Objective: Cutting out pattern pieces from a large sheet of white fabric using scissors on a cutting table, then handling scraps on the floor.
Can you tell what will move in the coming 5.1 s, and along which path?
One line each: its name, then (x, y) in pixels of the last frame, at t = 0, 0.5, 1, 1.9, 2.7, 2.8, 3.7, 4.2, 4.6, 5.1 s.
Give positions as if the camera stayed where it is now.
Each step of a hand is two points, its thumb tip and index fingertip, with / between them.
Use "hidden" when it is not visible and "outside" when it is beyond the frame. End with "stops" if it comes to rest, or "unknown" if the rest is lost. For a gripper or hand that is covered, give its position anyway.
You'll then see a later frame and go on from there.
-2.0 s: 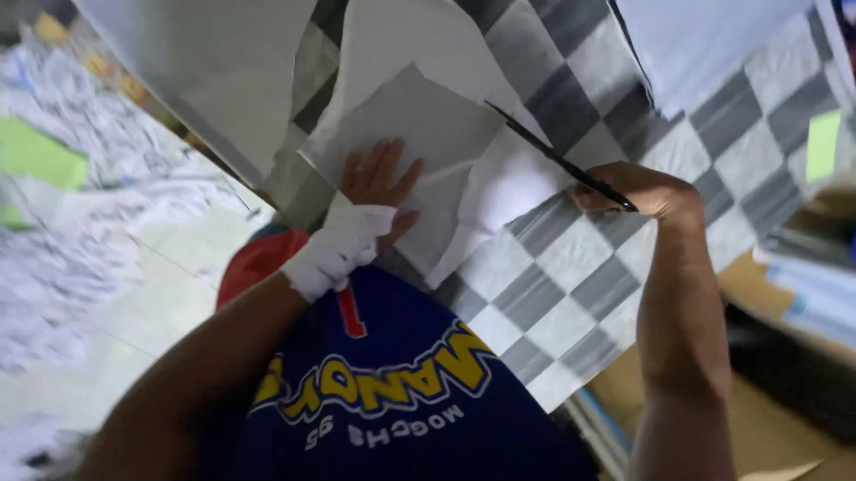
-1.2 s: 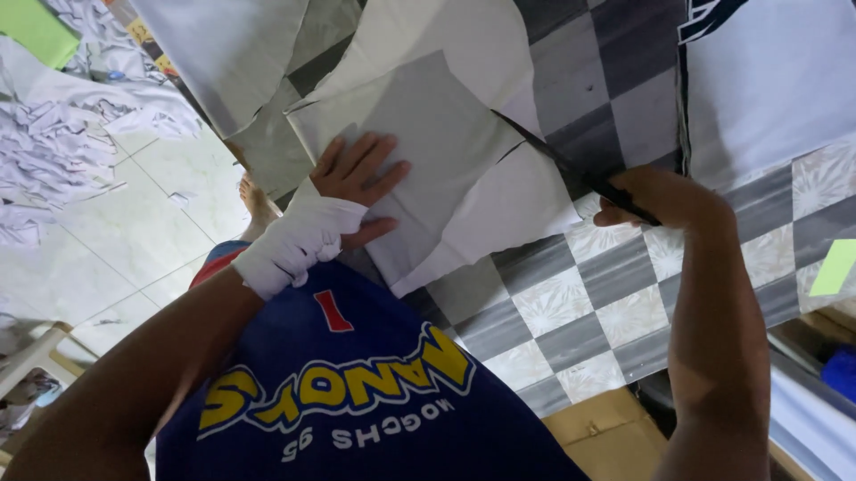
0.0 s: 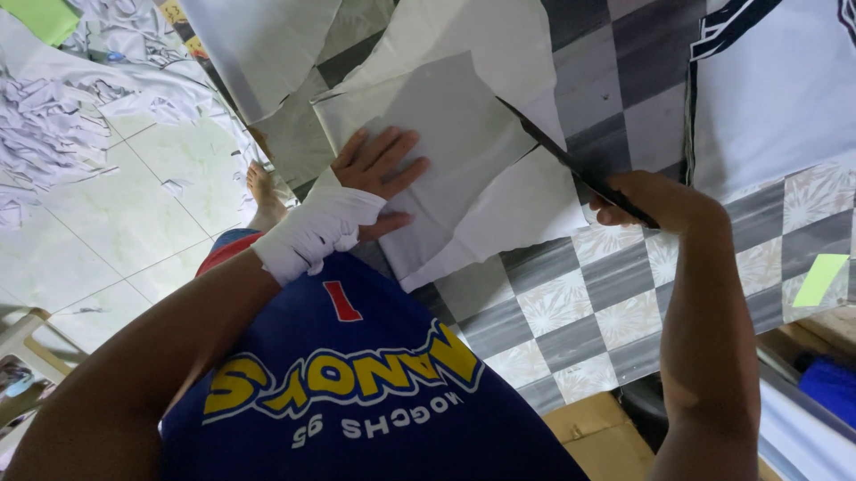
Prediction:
black tailor scissors: (586, 175) (571, 175) (555, 173) (550, 168) (542, 175) (541, 178) (488, 188) (480, 196) (519, 224) (583, 268)
left hand: (411, 219)/(426, 161) (414, 214)/(430, 164) (413, 216)/(428, 164) (415, 215)/(428, 162) (415, 216)/(430, 160) (416, 216)/(430, 159) (419, 215)/(432, 160) (416, 216)/(428, 163) (340, 146)/(338, 97) (328, 113)/(324, 107)
right hand: (599, 222)/(589, 210) (570, 219)/(593, 223) (560, 209)/(586, 213) (556, 201)/(585, 208) (544, 207)/(571, 214) (543, 205)/(567, 214) (491, 192)/(510, 214) (480, 191)/(501, 217) (513, 234)/(531, 233) (554, 282)/(560, 289)

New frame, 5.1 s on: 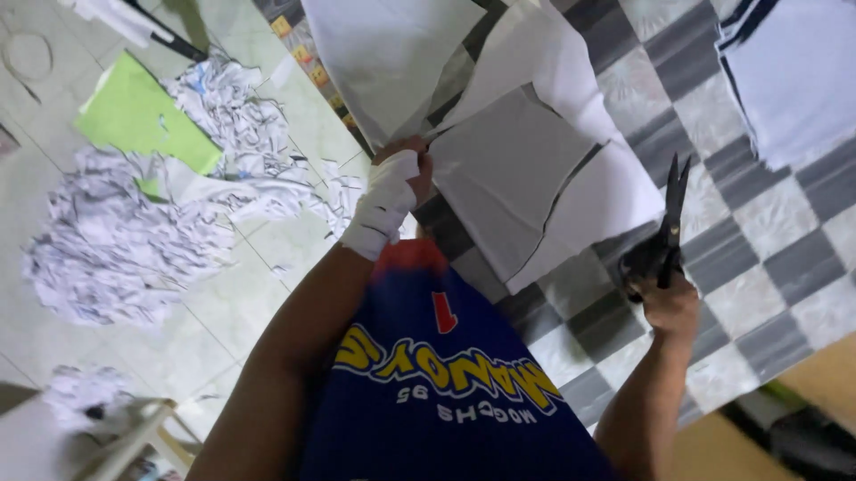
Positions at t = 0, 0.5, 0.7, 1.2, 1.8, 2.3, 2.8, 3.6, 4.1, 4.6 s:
black tailor scissors: (670, 230) (623, 215) (623, 215) (623, 215) (623, 215) hidden hidden hidden hidden hidden
white fabric pattern piece: (511, 174) (507, 171) (502, 174) (496, 179) (493, 166) (489, 169) (484, 164) (490, 176) (474, 167) (474, 167)
white fabric pattern piece: (385, 60) (385, 60) (385, 60) (385, 60) (385, 60) (385, 60) (385, 60) (385, 60) outside outside
left hand: (431, 158)/(426, 156) (427, 166)/(420, 167) (427, 155)/(420, 161) (425, 147)/(415, 153) (428, 121)/(419, 124) (419, 123)/(412, 121) (411, 124)/(404, 126) (364, 82)/(382, 80) (309, 3)/(305, 9) (288, 7)/(300, 6)
right hand: (644, 276)/(653, 282) (503, 284)/(510, 271) (491, 283)/(489, 281) (488, 288)/(489, 296) (474, 269)/(471, 280) (455, 265)/(455, 274) (455, 266)/(454, 276) (457, 271)/(447, 276) (387, 171)/(392, 191) (381, 163)/(383, 182)

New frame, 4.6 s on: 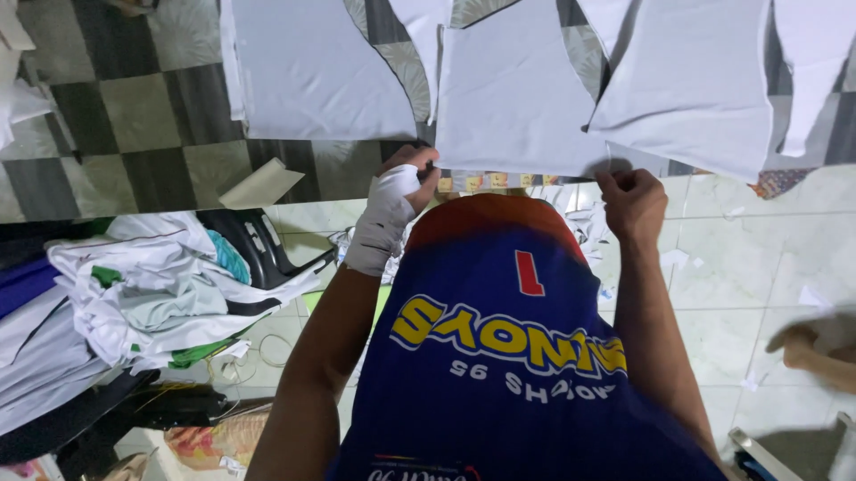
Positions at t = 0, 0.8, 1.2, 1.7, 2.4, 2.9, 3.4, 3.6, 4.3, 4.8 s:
white fabric pattern piece: (689, 91) (689, 91) (689, 91) hidden hidden (674, 183) outside (307, 24) (332, 70) (349, 75)
white fabric pattern piece: (515, 100) (600, 141) outside (722, 81) (711, 87) (665, 164) outside (279, 13) (315, 65) (333, 71)
left hand: (439, 170)/(438, 160) (501, 76)/(499, 71) (666, 37)/(661, 31) (603, 116)/(601, 95) (608, 125)/(596, 123) (539, 174)/(534, 163) (126, 15)/outside (153, 37)/(158, 30) (268, 132)/(259, 129) (299, 146)/(293, 147)
right hand: (602, 175)/(614, 184) (775, 134)/(777, 142) outside (772, 173)/(781, 173) (747, 169)/(750, 176) (798, 191)/(827, 192) (521, 33)/(520, 31) (458, 58)/(485, 78) (410, 137)/(432, 141) (428, 136)/(445, 143)

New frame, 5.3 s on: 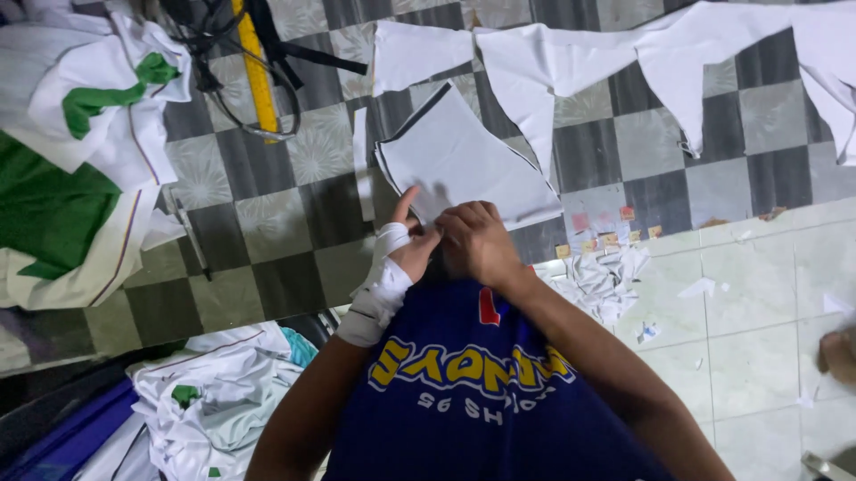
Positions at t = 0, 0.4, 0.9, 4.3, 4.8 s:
white fabric pattern piece: (464, 163) (459, 165) (447, 165) hidden hidden
white fabric pattern piece: (464, 163) (459, 165) (447, 165) outside outside
black-edged white fabric pattern piece: (461, 163) (454, 165) (442, 165) hidden hidden
left hand: (435, 231)/(415, 190) (440, 240)/(436, 198) (400, 188)/(402, 164) unknown
right hand: (447, 237)/(436, 219) (450, 230)/(442, 220) (500, 205)/(490, 194) (539, 202)/(563, 186) (543, 206)/(567, 189)

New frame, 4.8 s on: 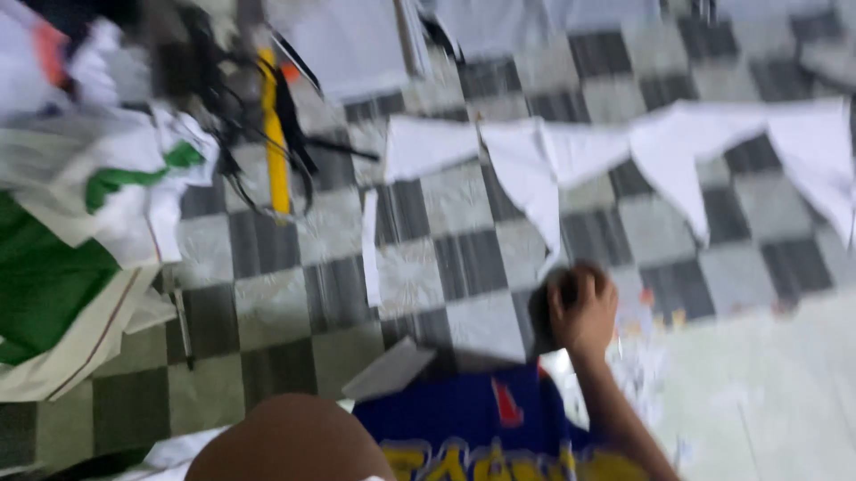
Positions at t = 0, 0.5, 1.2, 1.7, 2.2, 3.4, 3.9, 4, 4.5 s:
white fabric scrap: hidden hidden hidden outside outside (507, 418) (500, 431) (493, 451) outside
right hand: (550, 286)/(574, 269) (554, 309)/(576, 290) (574, 331)/(586, 319) outside outside (534, 412)/(536, 416) (545, 460)/(548, 463) outside outside

